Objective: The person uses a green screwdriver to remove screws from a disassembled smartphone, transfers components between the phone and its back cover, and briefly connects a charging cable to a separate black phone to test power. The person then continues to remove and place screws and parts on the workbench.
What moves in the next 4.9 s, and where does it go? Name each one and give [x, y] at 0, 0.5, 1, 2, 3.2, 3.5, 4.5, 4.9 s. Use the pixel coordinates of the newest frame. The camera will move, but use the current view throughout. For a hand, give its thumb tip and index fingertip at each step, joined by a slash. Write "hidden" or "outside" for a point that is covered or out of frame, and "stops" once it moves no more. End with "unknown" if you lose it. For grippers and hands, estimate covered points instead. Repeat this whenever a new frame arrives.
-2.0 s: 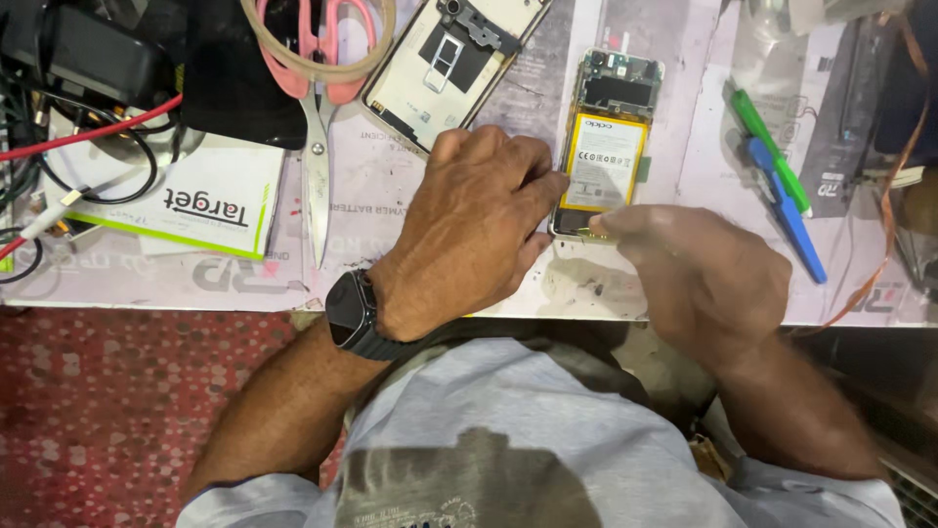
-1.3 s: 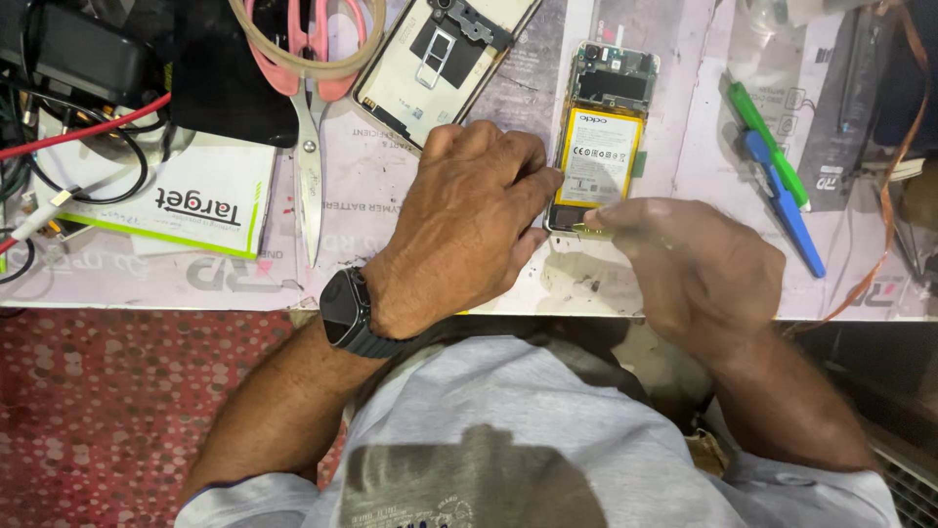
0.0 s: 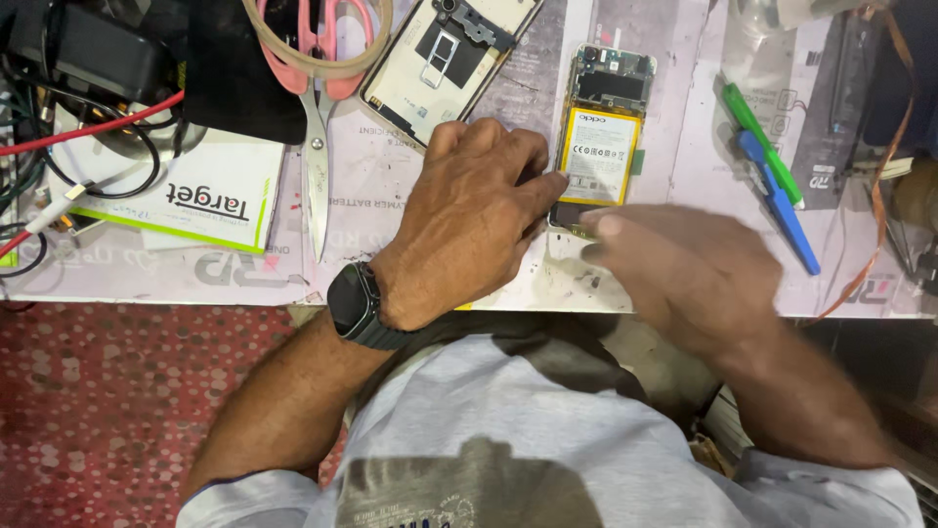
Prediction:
green screwdriver: [586, 230] [585, 229] [596, 223] hidden [684, 28] outside outside outside
left hand: [543, 218]/[564, 182] [539, 213]/[565, 183] [544, 213]/[568, 183] [544, 213]/[567, 181] [443, 141]/[439, 106] [370, 92]/[356, 72] [393, 102]/[377, 98] [385, 97]/[368, 92]
right hand: [585, 238]/[600, 209] [591, 250]/[604, 216] [608, 251]/[626, 212] [604, 224]/[600, 208] [653, 45]/outside outside outside outside

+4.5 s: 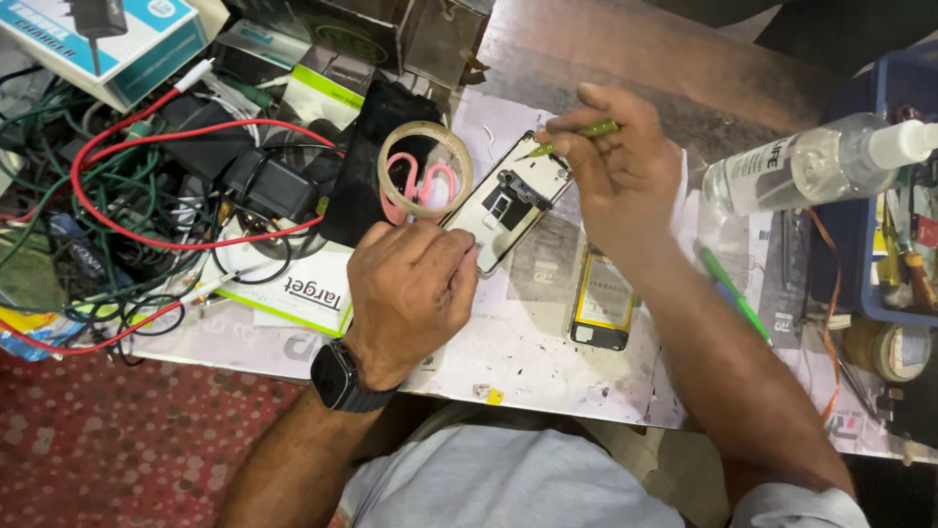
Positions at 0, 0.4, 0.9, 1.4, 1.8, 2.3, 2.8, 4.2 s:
green screwdriver: [575, 138] [572, 139] [570, 185] [574, 182] [561, 249] [616, 198] [597, 187] [611, 211]
small black phone bracket: [525, 191] [525, 191] [526, 193] [537, 183] [525, 249] [508, 250] [508, 250] [499, 260]
left hand: [476, 250]/[469, 248] [472, 247]/[466, 244] [466, 239]/[459, 233] [466, 243]/[458, 238] [467, 244]/[459, 239] [466, 245]/[458, 240] [467, 243]/[459, 237] [477, 273]/[474, 250]
right hand: [562, 140]/[587, 99] [558, 140]/[580, 97] [543, 215]/[551, 168] [549, 207]/[556, 164] [545, 269]/[542, 228] [586, 218]/[592, 209] [586, 191]/[610, 165] [612, 210]/[640, 185]

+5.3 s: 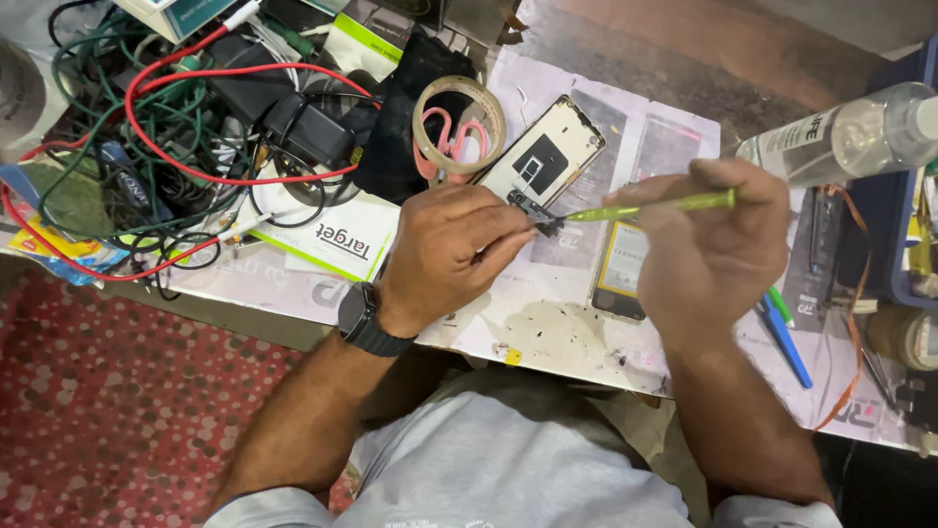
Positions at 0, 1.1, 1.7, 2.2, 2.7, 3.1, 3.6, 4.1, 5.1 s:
green screwdriver: [645, 207] [618, 222] [698, 305] [666, 316] [661, 311] [645, 304] [626, 291] [631, 279] [634, 289]
small black phone bracket: [535, 213] [533, 212] [516, 190] stops
left hand: [528, 234]/[520, 229] [531, 228]/[518, 225] [534, 245]/[523, 219] [529, 236]/[518, 219] [525, 237]/[516, 219] [539, 249]/[533, 219] [582, 280]/[596, 253] [583, 295]/[606, 251] [579, 296]/[609, 251]
right hand: [660, 203]/[698, 174] [613, 221]/[661, 196] [702, 303]/[743, 278] [663, 317]/[711, 286] [647, 313]/[693, 285] [632, 312]/[673, 281] [627, 308]/[647, 286] [640, 286]/[650, 266] [621, 306]/[648, 275]

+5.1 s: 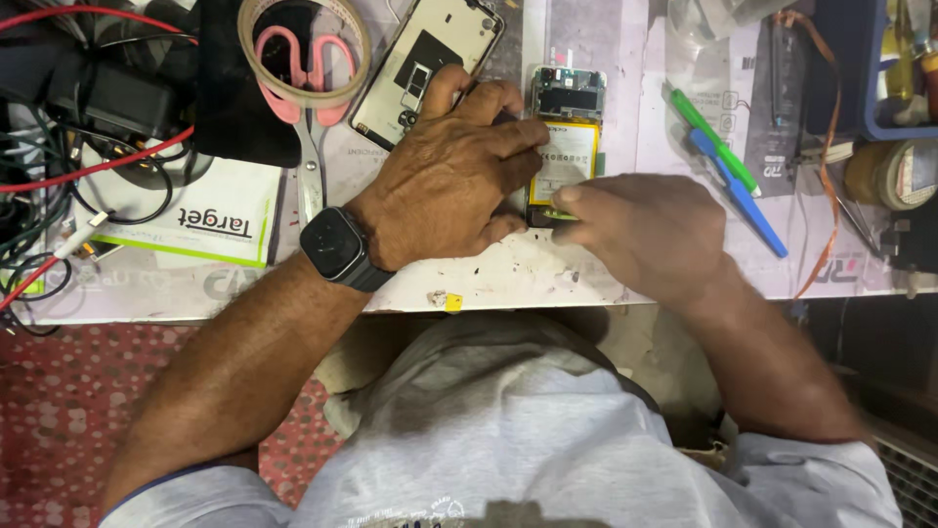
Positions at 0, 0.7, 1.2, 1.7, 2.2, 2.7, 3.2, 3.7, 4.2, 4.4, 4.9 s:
green screwdriver: [558, 214] [554, 213] [557, 213] [555, 211] [558, 212] [621, 199] [676, 213] [668, 219] [553, 92] [525, 18] outside
left hand: [512, 230]/[533, 170] [513, 229]/[528, 177] [513, 228]/[532, 172] [515, 229]/[531, 172] [516, 230]/[541, 163] [519, 226]/[542, 156] [521, 232]/[543, 158] [518, 226]/[539, 157] outside outside outside
right hand: [551, 236]/[567, 195] [549, 218]/[560, 189] [545, 227]/[564, 190] [551, 218]/[559, 187] [552, 227]/[562, 191] [605, 202]/[622, 156] [658, 217]/[707, 169] [666, 228]/[712, 177] [532, 106]/[564, 25] [515, 19]/outside outside

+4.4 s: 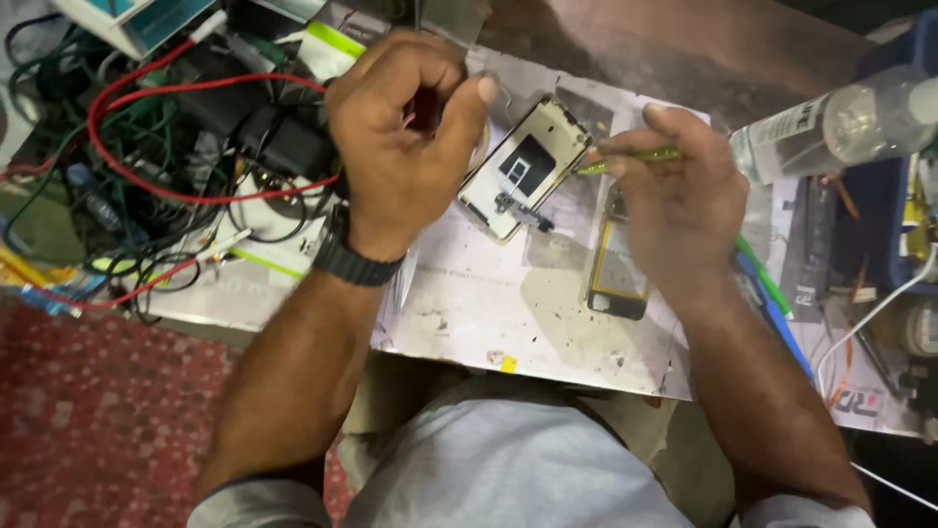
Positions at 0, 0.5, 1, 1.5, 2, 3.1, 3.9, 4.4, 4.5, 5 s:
green screwdriver: [630, 160] [633, 129] [702, 117] [683, 130] [564, 244] [572, 231] [613, 247] [638, 259] [636, 257] [698, 290]
small black phone bracket: [523, 213] [523, 213] [523, 213] [523, 213] [518, 215] [545, 215] [620, 231] [647, 243] [646, 242] [670, 252]
left hand: [484, 76]/[451, 94] [509, 92]/[472, 111] [504, 99]/[473, 122] [497, 98]/[466, 120] [498, 100]/[465, 123] [500, 126]/[476, 139] [453, 158]/[439, 157] [475, 167]/[458, 165] [489, 168]/[474, 168] [561, 153]/[538, 157]
right hand: [618, 157]/[656, 119] [626, 130]/[661, 79] [690, 108]/[748, 72] [661, 130]/[707, 98] [538, 262]/[541, 222] [561, 233]/[558, 214] [609, 250]/[608, 229] [631, 266]/[631, 246] [631, 267]/[632, 245] [664, 277]/[670, 259]

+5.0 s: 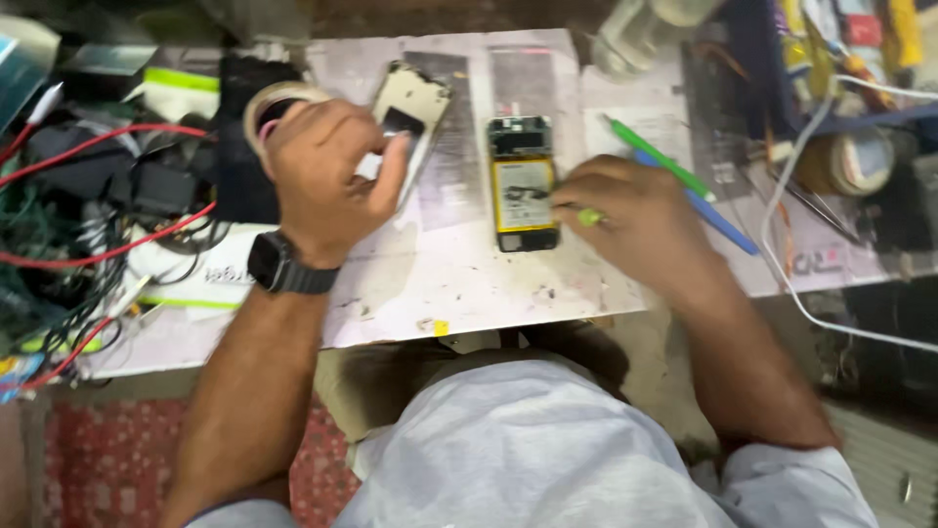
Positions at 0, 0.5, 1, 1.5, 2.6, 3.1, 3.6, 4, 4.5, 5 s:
green screwdriver: [589, 217] [587, 182] [565, 144] [557, 134] [555, 118] [530, 107] [522, 125] [564, 118] [553, 133] [544, 140]
small black phone bracket: [526, 194] [515, 158] [500, 133] [494, 122] [493, 114] [489, 119] [481, 145] [487, 141] [503, 142] [496, 136]
left hand: [400, 136]/[377, 149] [400, 143]/[374, 161] [401, 146]/[377, 159] [400, 141]/[375, 154] [405, 146]/[381, 158] [405, 148]/[382, 160] [412, 152]/[390, 150] [489, 238]/[478, 152] [497, 245]/[478, 162] [497, 247]/[474, 159]
right hand: [555, 216]/[552, 197] [560, 174]/[561, 158] [553, 140]/[541, 127] [542, 130]/[529, 118] [529, 123]/[524, 105] [513, 128]/[507, 117] [505, 155]/[502, 144] [536, 144]/[536, 137] [531, 160]/[531, 151] [526, 159]/[530, 151]

